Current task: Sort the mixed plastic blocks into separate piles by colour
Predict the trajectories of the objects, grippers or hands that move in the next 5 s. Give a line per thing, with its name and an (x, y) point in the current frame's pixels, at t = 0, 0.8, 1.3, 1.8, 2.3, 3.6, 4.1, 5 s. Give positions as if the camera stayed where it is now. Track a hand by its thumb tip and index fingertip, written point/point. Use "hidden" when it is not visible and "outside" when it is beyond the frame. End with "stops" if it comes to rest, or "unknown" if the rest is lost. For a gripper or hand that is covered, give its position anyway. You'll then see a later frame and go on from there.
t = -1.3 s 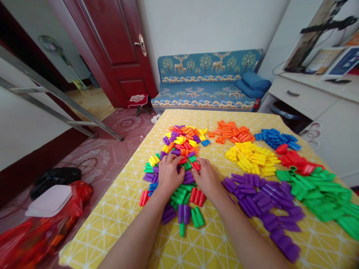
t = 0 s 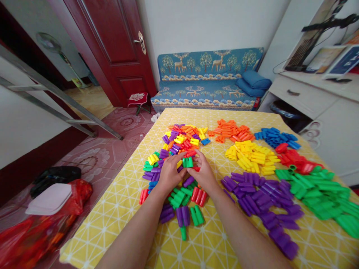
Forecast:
green blocks: (188, 162) (191, 161) (193, 162) (296, 150) (305, 172) hidden hidden hidden
pile of green blocks: (320, 194) (320, 194) (320, 194) (320, 194) (320, 194) (350, 216) (346, 221) (347, 228)
right hand: (189, 169)/(195, 149) (189, 166)/(192, 151) (189, 165)/(190, 158) (286, 150)/(290, 147) (310, 165)/(316, 170) (298, 197)/(289, 185) (300, 189)/(298, 192) (340, 198)/(332, 193)

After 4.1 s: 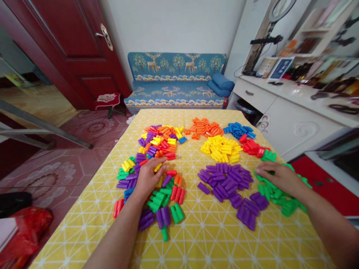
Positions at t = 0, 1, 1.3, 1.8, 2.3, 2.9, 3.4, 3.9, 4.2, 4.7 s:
small red block: (172, 173) (172, 173) (172, 173) (172, 173) (172, 173) (179, 163) (259, 139) hidden hidden hidden
pile of green blocks: (282, 187) (285, 192) (285, 194) (284, 195) (281, 198) stops
right hand: (256, 169)/(256, 172) (281, 170)/(277, 168) (277, 174)/(272, 166) unknown

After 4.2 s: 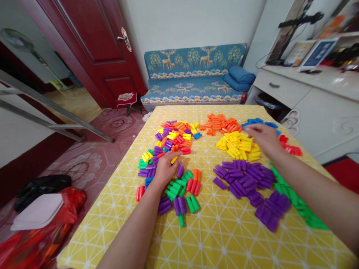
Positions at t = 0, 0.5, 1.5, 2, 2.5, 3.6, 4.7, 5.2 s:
red block: (186, 150) (185, 154) (302, 140) hidden hidden hidden hidden hidden
red triple block: (194, 187) (194, 187) (194, 187) (194, 187) (194, 187) (196, 157) (186, 165) (215, 145)
orange block: (197, 175) (197, 175) (197, 175) (197, 175) (197, 175) (203, 161) (194, 182) (194, 182)
right hand: (247, 131)/(245, 130) (186, 158)/(180, 152) (295, 141)/(297, 138) unknown

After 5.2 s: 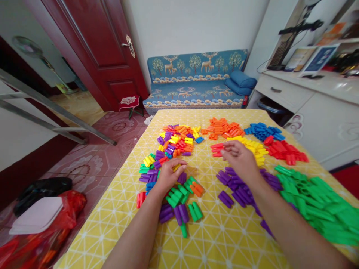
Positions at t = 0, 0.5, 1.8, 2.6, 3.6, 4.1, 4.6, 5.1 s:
red triple block: (218, 150) (284, 143) hidden hidden hidden hidden hidden hidden
orange block: (196, 189) (196, 189) (208, 155) hidden hidden hidden hidden hidden
blue block: (199, 140) (199, 140) (199, 140) (199, 140) (232, 128) hidden hidden hidden
right hand: (222, 151)/(224, 147) (288, 138)/(293, 143) (206, 160)/(205, 156) (205, 138)/(199, 130) (223, 137)/(224, 136) (256, 132)/(258, 131) (224, 146)/(222, 146) (197, 180)/(187, 169)

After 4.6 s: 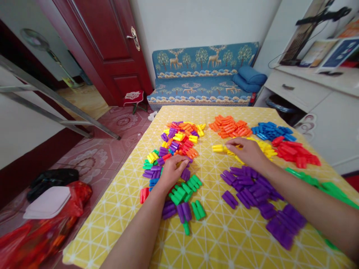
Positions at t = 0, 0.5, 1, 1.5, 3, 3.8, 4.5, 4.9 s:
yellow block: hidden (194, 167) (197, 172) (254, 141) hidden hidden hidden hidden
green blocks: hidden hidden hidden hidden hidden (195, 168) (194, 169) (185, 159)
pile of mixed-colour blocks: (176, 188) (176, 188) (176, 188) (176, 188) (174, 176) (176, 166) (173, 169) (173, 169)
left hand: (189, 161)/(191, 161) (189, 160)/(191, 162) (189, 161)/(191, 163) (189, 161)/(191, 163) (184, 237)/(187, 188) (191, 162)/(188, 146) (175, 150)/(179, 146) (178, 150)/(183, 148)
right hand: (230, 145)/(228, 145) (201, 178)/(191, 166) (198, 177)/(194, 170) (256, 142)/(255, 138) (195, 162)/(198, 152) (200, 166)/(201, 152) (192, 171)/(193, 161) (188, 168)/(191, 157)

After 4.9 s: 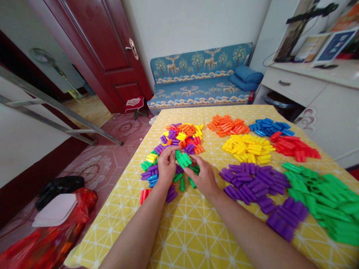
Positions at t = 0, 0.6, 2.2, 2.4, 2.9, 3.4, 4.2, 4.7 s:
green blocks: (183, 159) (195, 163) hidden hidden hidden hidden hidden hidden
pile of purple blocks: (260, 188) (260, 188) (260, 188) (260, 188) (253, 193) (248, 192) stops
left hand: (175, 151)/(180, 148) (179, 151)/(183, 151) (188, 156)/(193, 158) (189, 156)/(193, 157) (189, 156)/(193, 159) stops
right hand: (186, 168)/(189, 157) (198, 161)/(196, 156) unknown

